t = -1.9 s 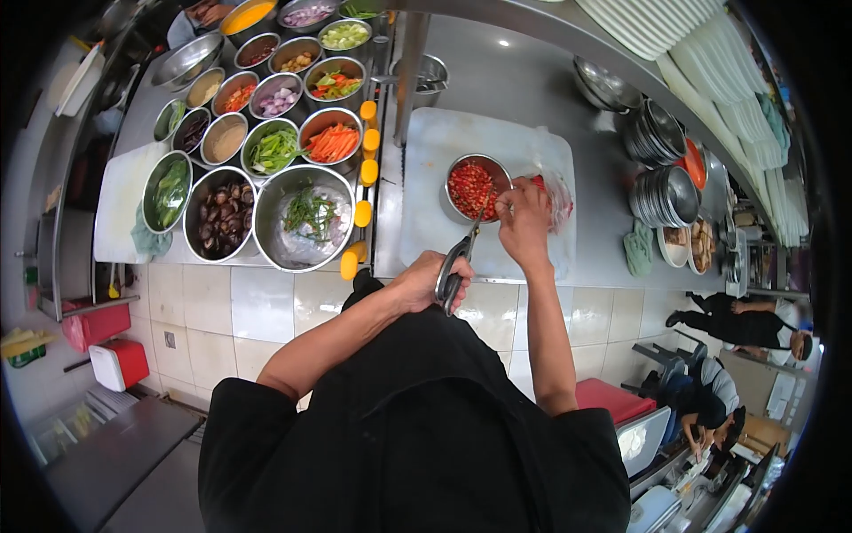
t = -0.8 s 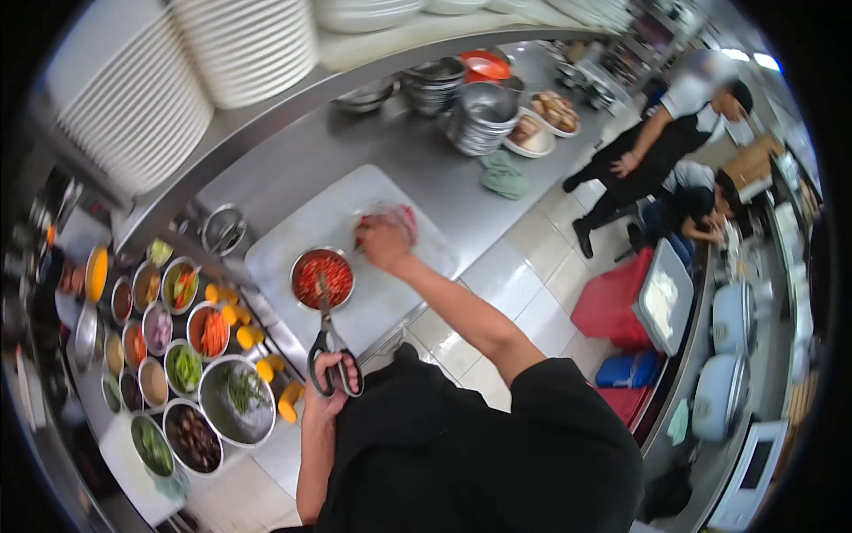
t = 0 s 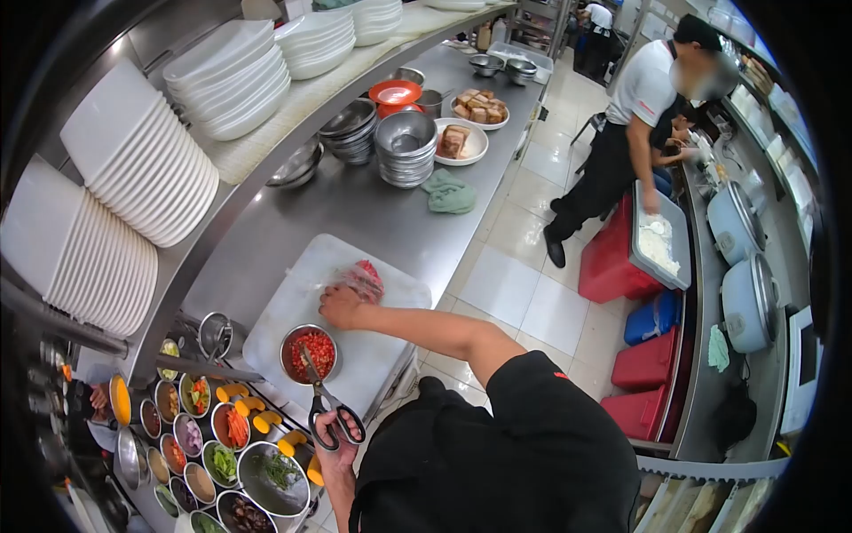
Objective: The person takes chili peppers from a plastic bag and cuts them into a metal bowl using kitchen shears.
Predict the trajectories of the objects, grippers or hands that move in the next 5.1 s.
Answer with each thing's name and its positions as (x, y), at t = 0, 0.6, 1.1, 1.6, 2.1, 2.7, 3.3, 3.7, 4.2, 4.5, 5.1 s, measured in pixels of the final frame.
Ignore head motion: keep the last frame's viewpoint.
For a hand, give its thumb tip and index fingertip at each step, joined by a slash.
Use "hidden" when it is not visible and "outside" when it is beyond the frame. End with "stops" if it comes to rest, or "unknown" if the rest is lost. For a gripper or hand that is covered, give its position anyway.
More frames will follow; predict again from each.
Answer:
red chili pepper: hidden hidden (360, 302) (370, 335) (339, 335) (313, 356) (316, 354) (318, 354) (318, 358) stops
right hand: (334, 317)/(332, 314) (336, 310)/(334, 307) (349, 287)/(349, 281) (379, 329)/(381, 324) (349, 326)/(350, 324) (322, 345)/(318, 342) stops

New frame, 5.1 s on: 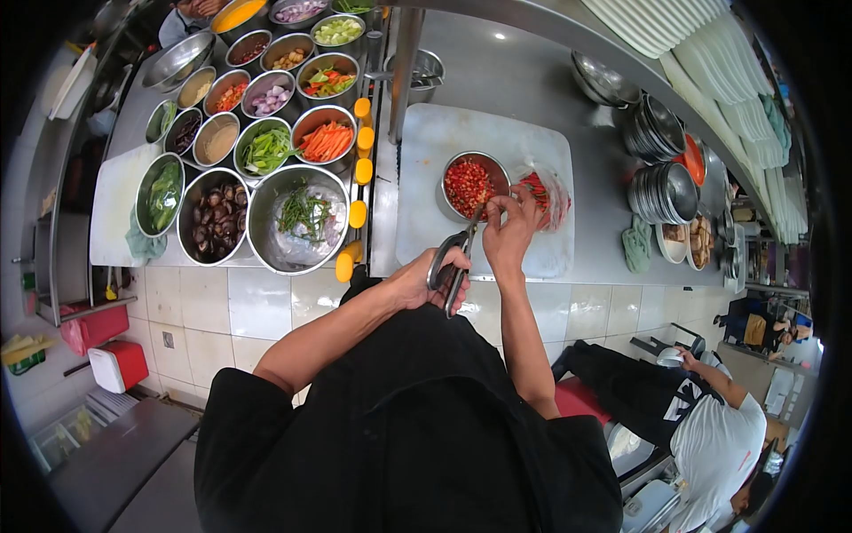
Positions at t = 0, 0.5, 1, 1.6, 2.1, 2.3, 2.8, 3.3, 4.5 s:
red chili pepper: hidden hidden hidden hidden hidden (536, 204) (546, 224) (531, 207) (492, 203)
left hand: (468, 262)/(465, 282) (458, 261)/(457, 276) (446, 263)/(446, 275) (446, 263)/(447, 276) (445, 263)/(446, 276) (447, 263)/(448, 277) (447, 262)/(448, 274) (446, 252)/(451, 271) (458, 255)/(458, 276)
right hand: (494, 206)/(496, 202) (460, 178)/(465, 176) (509, 177)/(509, 169) (520, 197)/(512, 189) (538, 188)/(536, 181) (551, 194)/(550, 188) (557, 232)/(560, 224) (546, 215)/(548, 213) (507, 211)/(512, 206)

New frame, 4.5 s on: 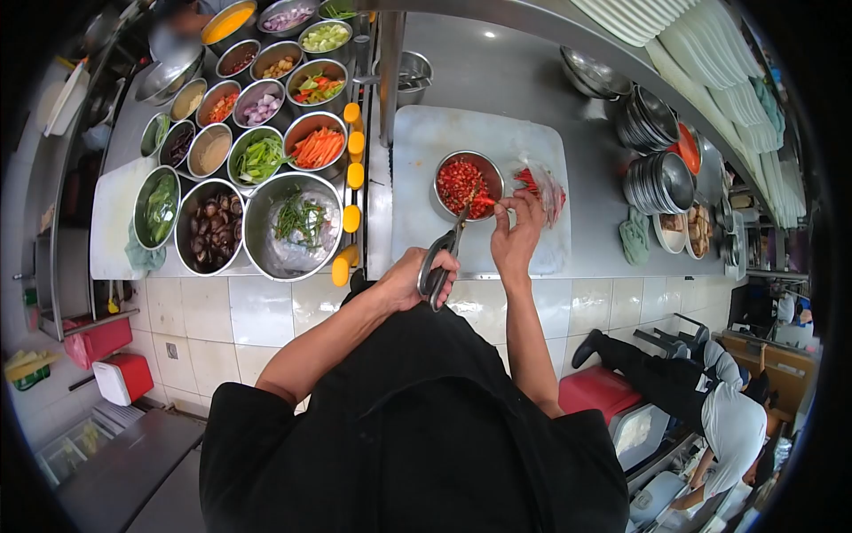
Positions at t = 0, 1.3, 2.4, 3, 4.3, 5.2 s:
kitchen shears with black and grey handles: (446, 248) (452, 253) (449, 258) (439, 265) (436, 250) (438, 248)
left hand: (452, 255)/(453, 276) (461, 259)/(460, 283) (460, 265)/(458, 285) (452, 255)/(455, 278) (439, 266)/(441, 284) (441, 262)/(443, 276)
right hand: (500, 208)/(504, 203) (488, 210)/(492, 205) (491, 207)/(493, 202) (437, 177)/(445, 172) (526, 192)/(528, 179) (561, 182)/(562, 177)

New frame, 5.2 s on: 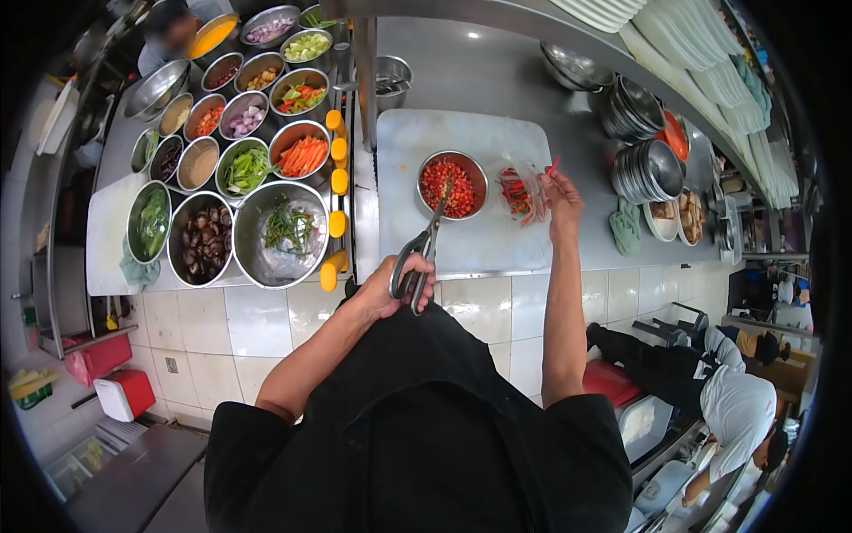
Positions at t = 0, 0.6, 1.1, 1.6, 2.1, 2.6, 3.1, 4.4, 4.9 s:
kitchen shears with black and grey handles: (423, 248) (423, 250) (424, 250) (428, 250) (433, 253) (433, 259) (433, 256) (434, 257) (425, 269)
red chili pepper: (551, 169) (500, 197) (469, 196) (465, 198) (464, 202) (463, 204) (465, 204) (462, 207) hidden
left hand: (427, 262)/(430, 276) (428, 262)/(430, 275) (429, 258)/(436, 284) (435, 256)/(441, 282) (443, 260)/(444, 286) (444, 263)/(442, 282) (441, 262)/(444, 283) (445, 263)/(444, 280) (431, 260)/(438, 274)
right hand: (545, 176)/(546, 171) (498, 209)/(500, 205) (490, 203)/(490, 197) (486, 201)/(485, 195) (481, 202)/(481, 197) (480, 203)/(479, 199) (480, 204)/(478, 200) (473, 203)/(474, 200) (310, 176)/(313, 159)

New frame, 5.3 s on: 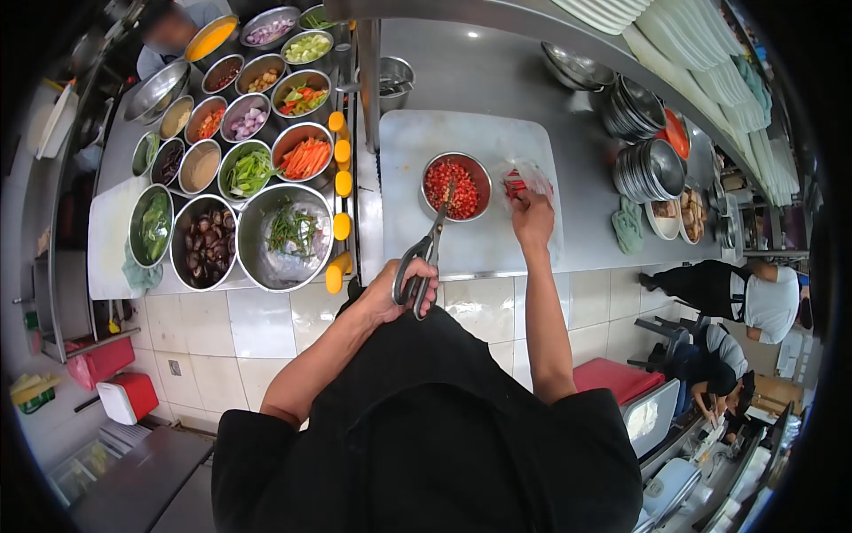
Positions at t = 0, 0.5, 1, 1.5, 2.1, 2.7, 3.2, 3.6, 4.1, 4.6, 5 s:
kitchen shears with black and grey handles: (427, 252) (429, 248) (433, 249) (434, 251) (438, 255) (440, 257) (439, 259) (440, 260) (440, 261) (424, 276) (425, 252)
red chili pepper: (515, 195) (514, 196) (479, 195) (471, 201) (468, 204) (467, 207) (467, 209) (466, 211) (466, 212) hidden hidden
left hand: (431, 266)/(434, 280) (432, 263)/(435, 278) (437, 260)/(444, 284) (441, 259)/(446, 280) (448, 261)/(450, 286) (449, 261)/(452, 283) (450, 266)/(449, 282) (450, 264)/(451, 285) (453, 265)/(451, 285) (437, 261)/(443, 279) (427, 264)/(430, 281)
right hand: (517, 199)/(520, 193) (523, 202)/(526, 199) (500, 203)/(499, 199) (493, 206)/(491, 200) (486, 205)/(485, 201) (482, 206)/(479, 201) (479, 207)/(478, 202) (477, 208)/(476, 203) (477, 207)/(476, 204) (335, 192)/(343, 179) (499, 173)/(495, 165)

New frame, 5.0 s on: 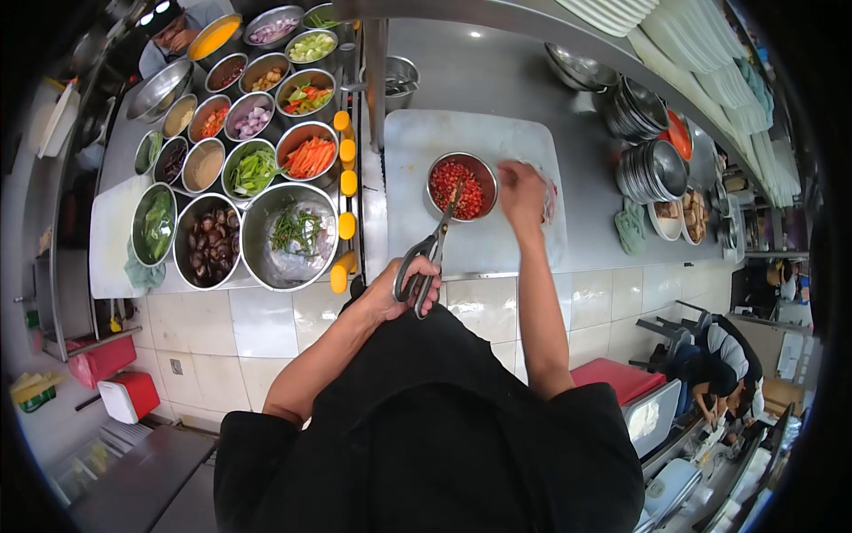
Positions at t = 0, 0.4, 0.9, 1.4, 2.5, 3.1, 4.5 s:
red chili pepper: hidden hidden (531, 192) (531, 206) (531, 198) (483, 197) (479, 199)
left hand: (433, 264)/(435, 281) (438, 264)/(439, 280) (436, 260)/(439, 274) (436, 258)/(440, 271) (435, 256)/(442, 270) (437, 253)/(449, 278) (450, 255)/(456, 283)
right hand: (503, 173)/(500, 165) (516, 189)/(514, 183) (549, 191)/(552, 187) (547, 220)/(547, 216) (550, 213)/(547, 214) (512, 207)/(512, 206) (506, 208)/(507, 206)

